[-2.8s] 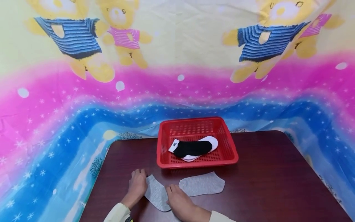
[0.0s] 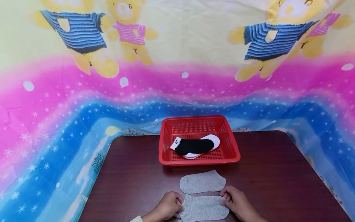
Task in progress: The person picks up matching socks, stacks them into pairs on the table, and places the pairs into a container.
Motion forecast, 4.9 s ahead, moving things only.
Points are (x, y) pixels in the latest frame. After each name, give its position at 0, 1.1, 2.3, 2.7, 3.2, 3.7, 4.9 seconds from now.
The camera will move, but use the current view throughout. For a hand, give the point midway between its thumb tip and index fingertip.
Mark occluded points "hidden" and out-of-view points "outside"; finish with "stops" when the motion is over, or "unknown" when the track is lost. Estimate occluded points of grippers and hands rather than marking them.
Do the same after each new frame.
gray ankle sock: (204, 208) (203, 206) (210, 207) (218, 209) (218, 208) (214, 205) (206, 209)
left hand: (185, 210) (205, 208) (207, 210) (207, 203) (210, 201) (197, 200) (191, 210)
right hand: (223, 201) (208, 205) (216, 213) (222, 214) (230, 206) (231, 195) (226, 204)

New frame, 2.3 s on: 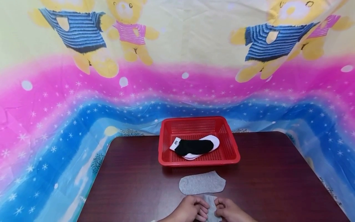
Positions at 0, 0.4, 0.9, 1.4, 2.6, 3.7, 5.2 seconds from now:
gray ankle sock: (210, 208) (218, 210) (218, 210) (214, 206) (206, 210) (204, 201) (202, 183)
left hand: (207, 211) (207, 204) (210, 202) (197, 202) (191, 211) (188, 198) (185, 183)
right hand: (216, 214) (222, 215) (230, 207) (231, 196) (226, 205) (224, 198) (219, 178)

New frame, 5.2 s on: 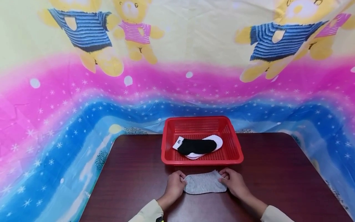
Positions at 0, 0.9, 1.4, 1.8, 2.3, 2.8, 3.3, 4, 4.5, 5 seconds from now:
gray ankle sock: (205, 183) (205, 183) (205, 183) (207, 196) (208, 205) (210, 205) (213, 206) (206, 206) (213, 208) (211, 204)
left hand: (187, 182) (187, 182) (188, 183) (189, 194) (189, 205) (192, 199) (212, 202) (209, 204) (218, 208) (202, 203)
right hand: (222, 178) (222, 178) (222, 178) (226, 190) (226, 200) (228, 200) (219, 203) (219, 199) (218, 202) (225, 200)

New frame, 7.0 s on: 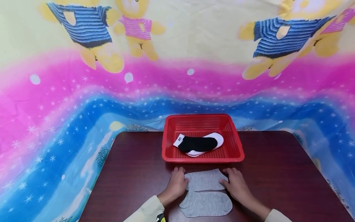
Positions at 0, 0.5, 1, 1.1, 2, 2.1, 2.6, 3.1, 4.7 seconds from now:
left hand: (187, 178) (185, 180) (188, 177) (187, 176) (210, 176) (210, 175) (208, 181) (211, 180) (187, 179)
right hand: (224, 177) (223, 179) (224, 177) (224, 177) (217, 174) (213, 175) (208, 177) (217, 175) (224, 172)

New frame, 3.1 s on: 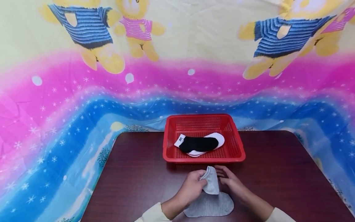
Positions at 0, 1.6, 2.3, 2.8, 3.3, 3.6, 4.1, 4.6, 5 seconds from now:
gray ankle sock: (209, 206) (209, 206) (209, 204) (208, 204) (206, 201) (205, 189) (205, 177) stops
left hand: (212, 180) (188, 179) (190, 201) unknown
right hand: (218, 175) (225, 172) (227, 190) (227, 203) (227, 202) (226, 188) (226, 172) stops

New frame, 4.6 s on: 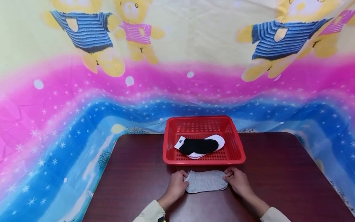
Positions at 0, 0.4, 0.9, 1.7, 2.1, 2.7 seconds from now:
gray ankle sock: (206, 181) (206, 181) (207, 182) (206, 186) (205, 171) (200, 139)
left hand: (188, 182) (188, 179) (190, 182) (192, 186) (188, 170) (184, 138)
right hand: (226, 176) (227, 176) (223, 176) (224, 181) (226, 164) (219, 134)

